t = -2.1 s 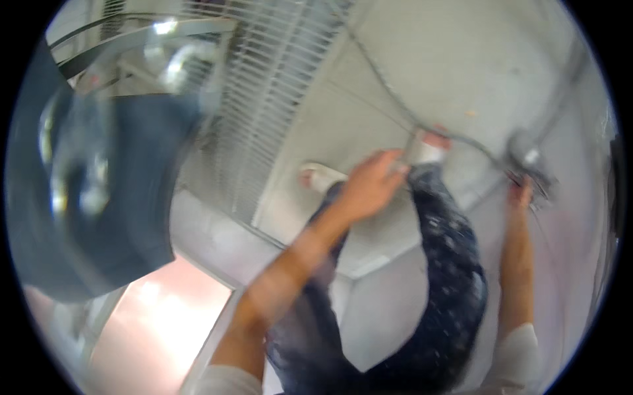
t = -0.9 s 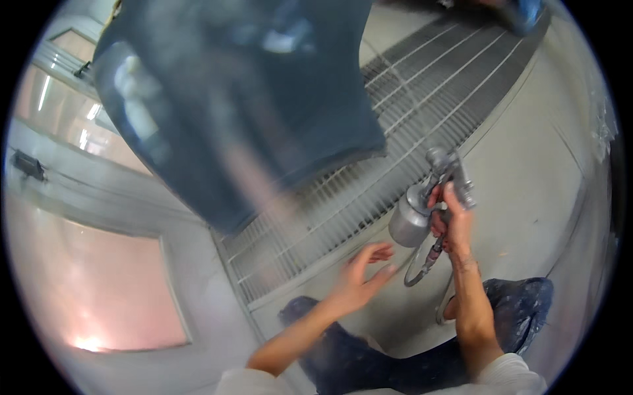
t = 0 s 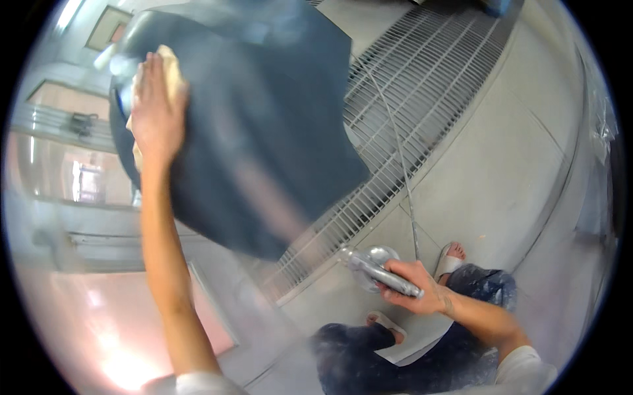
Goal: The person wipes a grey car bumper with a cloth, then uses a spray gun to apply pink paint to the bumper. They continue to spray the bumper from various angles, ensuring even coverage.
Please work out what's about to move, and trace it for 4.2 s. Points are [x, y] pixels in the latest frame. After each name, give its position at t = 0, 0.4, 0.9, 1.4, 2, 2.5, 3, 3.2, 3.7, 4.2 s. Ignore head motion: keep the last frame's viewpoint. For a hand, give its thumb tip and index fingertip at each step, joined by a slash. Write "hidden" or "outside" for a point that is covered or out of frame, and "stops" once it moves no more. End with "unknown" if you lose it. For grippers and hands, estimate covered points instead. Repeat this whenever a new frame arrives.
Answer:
silver spray gun: [376, 270] [368, 246] [374, 239] [361, 263] [371, 257] [368, 259] [351, 277] [344, 285] [334, 295] [348, 284]
pale yellow cloth: [166, 84] [304, 188] [315, 165] [176, 218] [178, 227] [181, 226] [183, 226] [182, 246] [102, 202] [258, 221]
grey air hose: [408, 193] [410, 221] [409, 218] [385, 299] [389, 300] [391, 302] [371, 318] [366, 324] [352, 330] [370, 317]
left hand: [184, 81]/[159, 54] [322, 201]/[334, 176] [331, 179]/[344, 165] [191, 200]/[176, 188] [141, 209]/[159, 199] [177, 229]/[186, 211] [182, 226]/[189, 211] [186, 242]/[183, 228] [108, 168]/[97, 164] [286, 228]/[286, 211]
right hand: [379, 293]/[381, 280] [371, 253]/[365, 253] [374, 245]/[371, 245] [369, 266]/[366, 268] [377, 256]/[376, 259] [372, 258]/[371, 261] [362, 284]/[363, 279] [354, 294]/[357, 285] [346, 310]/[346, 297] [354, 294]/[356, 289]

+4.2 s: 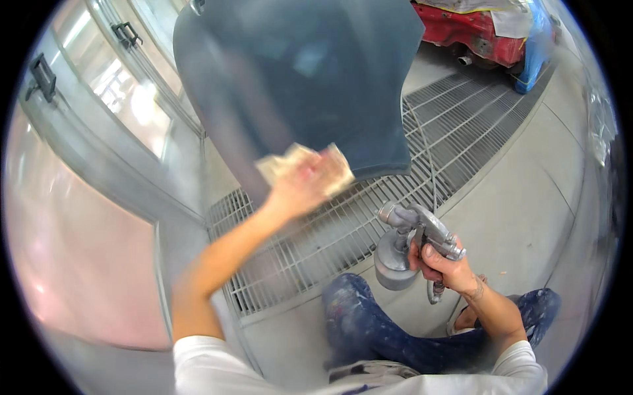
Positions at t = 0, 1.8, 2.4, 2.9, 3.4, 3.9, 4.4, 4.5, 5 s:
silver spray gun: [411, 240] [405, 260] [372, 283] [356, 292] [400, 282] [405, 279] [330, 302] [333, 301] [400, 270]
pale yellow cloth: [302, 166] [399, 321] [380, 342] [382, 349] [401, 340] [401, 337] [359, 347] [359, 347] [385, 329]
grey air hose: [433, 294] [432, 207] [402, 237] [388, 253] [411, 226] [417, 221] [412, 281] [413, 281] [429, 215]
left hand: [324, 194]/[337, 165] [395, 299]/[401, 296] [380, 320]/[386, 319] [377, 326]/[384, 320] [405, 319]/[412, 317] [405, 316]/[413, 312] [355, 315]/[362, 308] [354, 316]/[359, 310] [394, 306]/[401, 305]
right hand: [422, 250]/[416, 256] [409, 263]/[402, 271] [368, 300]/[364, 307] [349, 309]/[353, 318] [398, 286]/[394, 300] [404, 277]/[403, 290] [321, 318]/[330, 305] [323, 317]/[332, 306] [401, 278]/[399, 289]

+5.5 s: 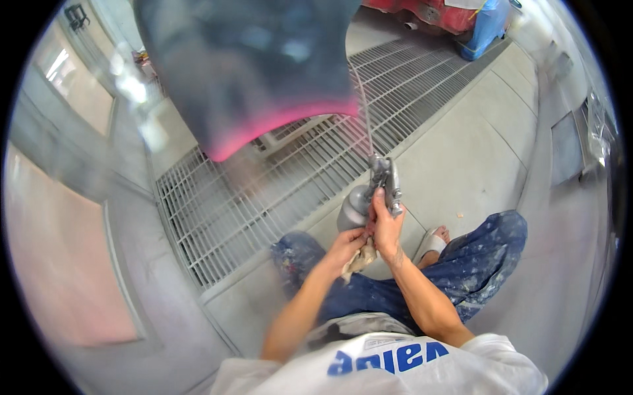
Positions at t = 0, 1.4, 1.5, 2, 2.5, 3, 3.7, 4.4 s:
silver spray gun: [374, 193] [421, 176] [410, 175] [261, 214] [406, 132] [338, 137] [375, 88] [435, 116]
pale yellow cloth: [360, 260] [357, 289] [358, 288] [353, 275] [337, 252] [361, 276] [365, 276] [359, 273]
grey air hose: [368, 123] [391, 257] [390, 258] [359, 195] [395, 241] [369, 259] [389, 246] [385, 243]
left hand: [366, 236]/[374, 234] [371, 273]/[369, 255] [371, 274]/[368, 255] [363, 263]/[355, 248] [384, 248]/[383, 238] [369, 263]/[366, 257] [372, 264]/[366, 255] [368, 262]/[360, 255]
right hand: [379, 189]/[373, 206] [439, 158]/[426, 177] [421, 163]/[414, 185] [258, 235]/[276, 244] [427, 112]/[422, 138] [336, 120]/[346, 155] [395, 58]/[396, 96] [449, 91]/[435, 110]

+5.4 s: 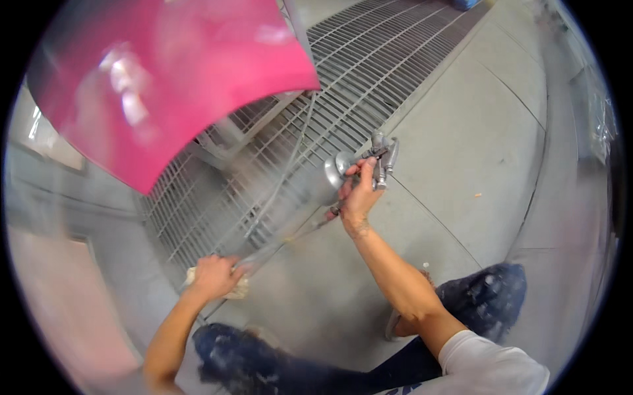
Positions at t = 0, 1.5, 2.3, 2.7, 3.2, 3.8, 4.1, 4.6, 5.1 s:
silver spray gun: [364, 166] [234, 241] [157, 264] [58, 239] [168, 292] [61, 299] hidden hidden hidden
pale yellow cloth: [226, 284] [248, 306] [230, 315] [196, 295] [225, 312] [223, 343] outside outside [442, 288]
grey air hose: [272, 247] [236, 282] [220, 256] [172, 267] [223, 212] [199, 343] outside hidden hidden
left hand: [248, 269]/[234, 270] [246, 296]/[245, 298] [210, 303]/[225, 303] [176, 284]/[191, 282] [203, 303]/[214, 298] [226, 331]/[233, 316] outside unknown
right hand: [373, 159]/[358, 167] [230, 250]/[236, 241] [145, 266]/[154, 260] [55, 251]/[64, 241] [161, 297]/[166, 293] [71, 322]/[64, 303] unknown

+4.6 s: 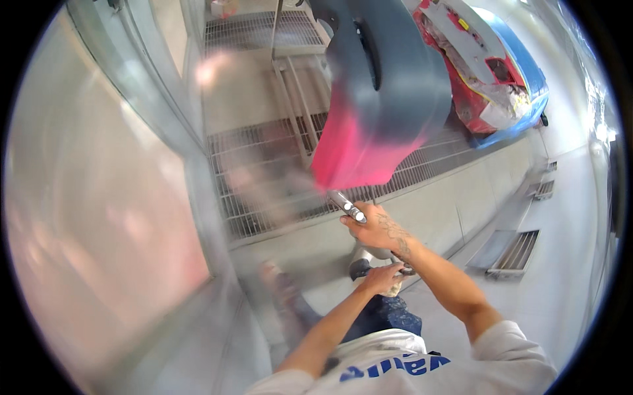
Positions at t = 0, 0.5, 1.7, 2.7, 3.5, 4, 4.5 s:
silver spray gun: [351, 209] [440, 141] [416, 188] [475, 140] [450, 44] [455, 32] [455, 19]
pale yellow cloth: [389, 288] [402, 247] [409, 309] [464, 193] [486, 129] [487, 132] [479, 148]
grey air hose: [404, 269] [439, 221] [442, 231] [483, 150] [492, 81] [492, 78] [485, 87]
left hand: [406, 278]/[403, 268] [410, 238]/[403, 234] [409, 301]/[399, 306] [472, 178]/[459, 176] [485, 125]/[478, 127] [486, 129]/[477, 132] [478, 138]/[470, 142]
right hand: [344, 220]/[352, 219] [437, 152]/[438, 152] [418, 194]/[414, 197] [475, 152]/[469, 148] [448, 52]/[446, 45] [451, 25]/[455, 24] [452, 10]/[448, 15]

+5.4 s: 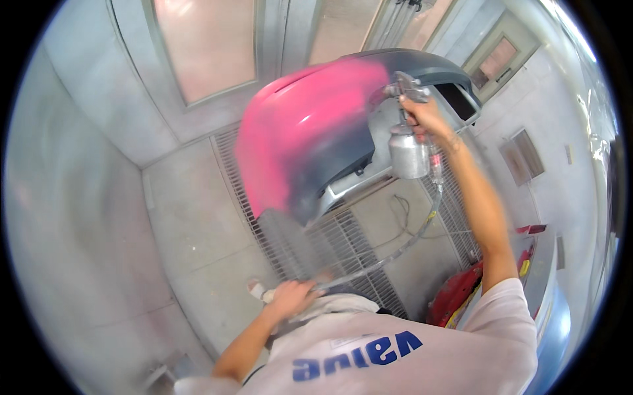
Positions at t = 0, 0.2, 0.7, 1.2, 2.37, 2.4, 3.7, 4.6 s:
silver spray gun: [408, 123] [412, 136] [355, 210] [381, 214] [354, 252] [357, 247] [422, 206] [368, 259]
pale yellow cloth: [277, 296] [272, 298] [269, 380] hidden hidden hidden [282, 319] hidden
grey air hose: [398, 253] [384, 262] [377, 286] [409, 279] [446, 241] [449, 239] [374, 298] [314, 333]
left hand: [321, 295]/[311, 289] [310, 292]/[302, 285] [276, 359]/[278, 352] [329, 375]/[323, 374] [336, 306]/[329, 298] [347, 302]/[340, 294] [319, 320]/[306, 319] [273, 342]/[269, 334]
right hand: [402, 99]/[407, 114] [405, 118]/[408, 134] [363, 203]/[362, 211] [390, 198]/[387, 204] [360, 261]/[362, 258] [358, 258]/[362, 256] [423, 202]/[419, 220] [387, 257]/[368, 264]

